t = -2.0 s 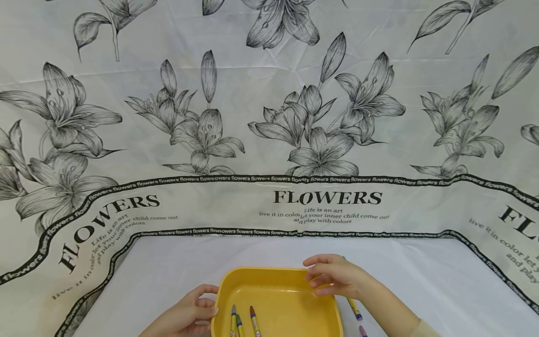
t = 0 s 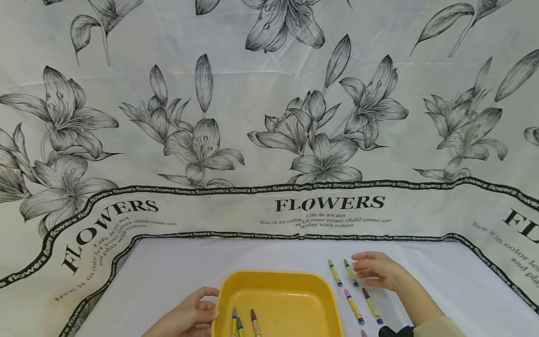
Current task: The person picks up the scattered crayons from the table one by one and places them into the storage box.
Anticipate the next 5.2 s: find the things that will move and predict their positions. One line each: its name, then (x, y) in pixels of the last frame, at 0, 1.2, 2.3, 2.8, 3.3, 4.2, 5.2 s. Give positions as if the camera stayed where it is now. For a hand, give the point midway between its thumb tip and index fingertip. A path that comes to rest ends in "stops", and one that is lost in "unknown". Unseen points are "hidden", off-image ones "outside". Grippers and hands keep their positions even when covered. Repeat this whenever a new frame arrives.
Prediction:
dark green crayon: (351, 272) (353, 274) (350, 267) (342, 265) (328, 277) (307, 298) (287, 331)
left hand: (232, 303) (234, 313) (235, 313) (234, 313) (235, 313) (236, 312) (239, 322)
right hand: (360, 262) (358, 270) (356, 264) (346, 262) (330, 271) (310, 292) (294, 328)

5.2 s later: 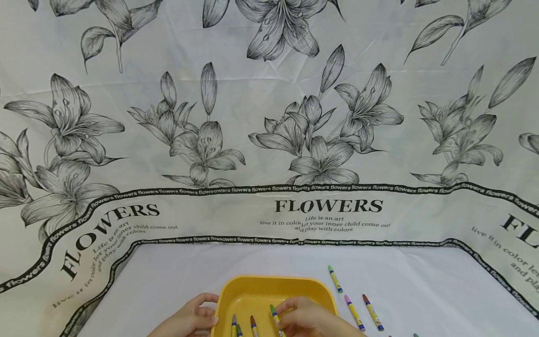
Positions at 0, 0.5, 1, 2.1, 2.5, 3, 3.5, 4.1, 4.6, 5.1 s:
dark green crayon: (277, 321) (272, 325) (260, 329) stops
right hand: (284, 320) (281, 323) (282, 316) (310, 277) (323, 271) (335, 267) (344, 268) (344, 272) (343, 273) (341, 277)

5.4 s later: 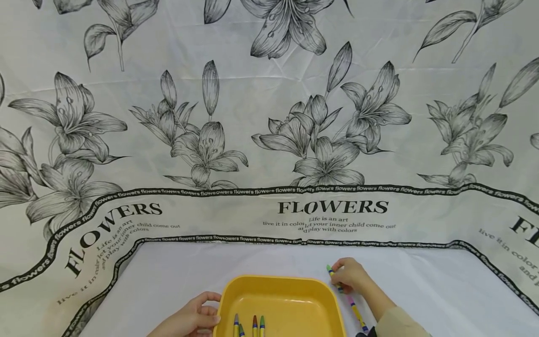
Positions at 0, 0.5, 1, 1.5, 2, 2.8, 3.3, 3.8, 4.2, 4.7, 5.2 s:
light green crayon: (334, 278) (331, 276) (331, 274) (327, 274) (324, 277) (297, 302) (282, 321) (274, 326) (269, 328) stops
right hand: (341, 276) (336, 273) (336, 271) (332, 271) (328, 273) (301, 298) (289, 321) (283, 325) (280, 324) (283, 314) (293, 300)

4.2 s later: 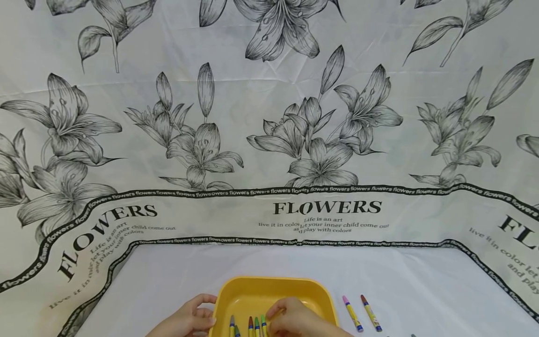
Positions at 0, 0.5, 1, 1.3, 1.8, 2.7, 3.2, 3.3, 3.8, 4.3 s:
right hand: (276, 324) (278, 314) (289, 300) (296, 296) (309, 289) (336, 283) (361, 284) (365, 285) (373, 295) (376, 302)

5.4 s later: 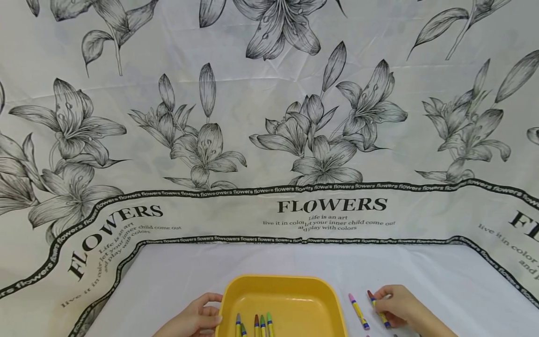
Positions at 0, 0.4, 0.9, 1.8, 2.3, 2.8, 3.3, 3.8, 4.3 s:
reddish-brown crayon: (378, 309) (376, 287) (359, 275) (314, 284) (290, 312) (281, 324) (277, 327) stops
right hand: (381, 303) (379, 281) (361, 270) (317, 277) (294, 304) (290, 322) (288, 321) (295, 304) (316, 278)

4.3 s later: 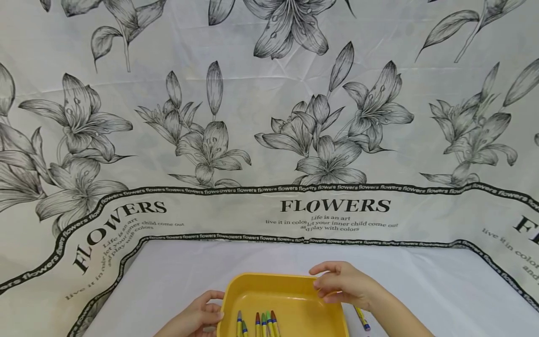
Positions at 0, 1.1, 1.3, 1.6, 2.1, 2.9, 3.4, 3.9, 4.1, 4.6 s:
pink crayon: (361, 315) (361, 315) (361, 315) (361, 315) (359, 311) (356, 295) (347, 281) (323, 280) (315, 284) (297, 300)
right hand: (319, 278) (367, 290) (368, 297) (366, 304) (363, 310) (360, 294) (349, 278) (326, 277) (318, 281) (299, 298)

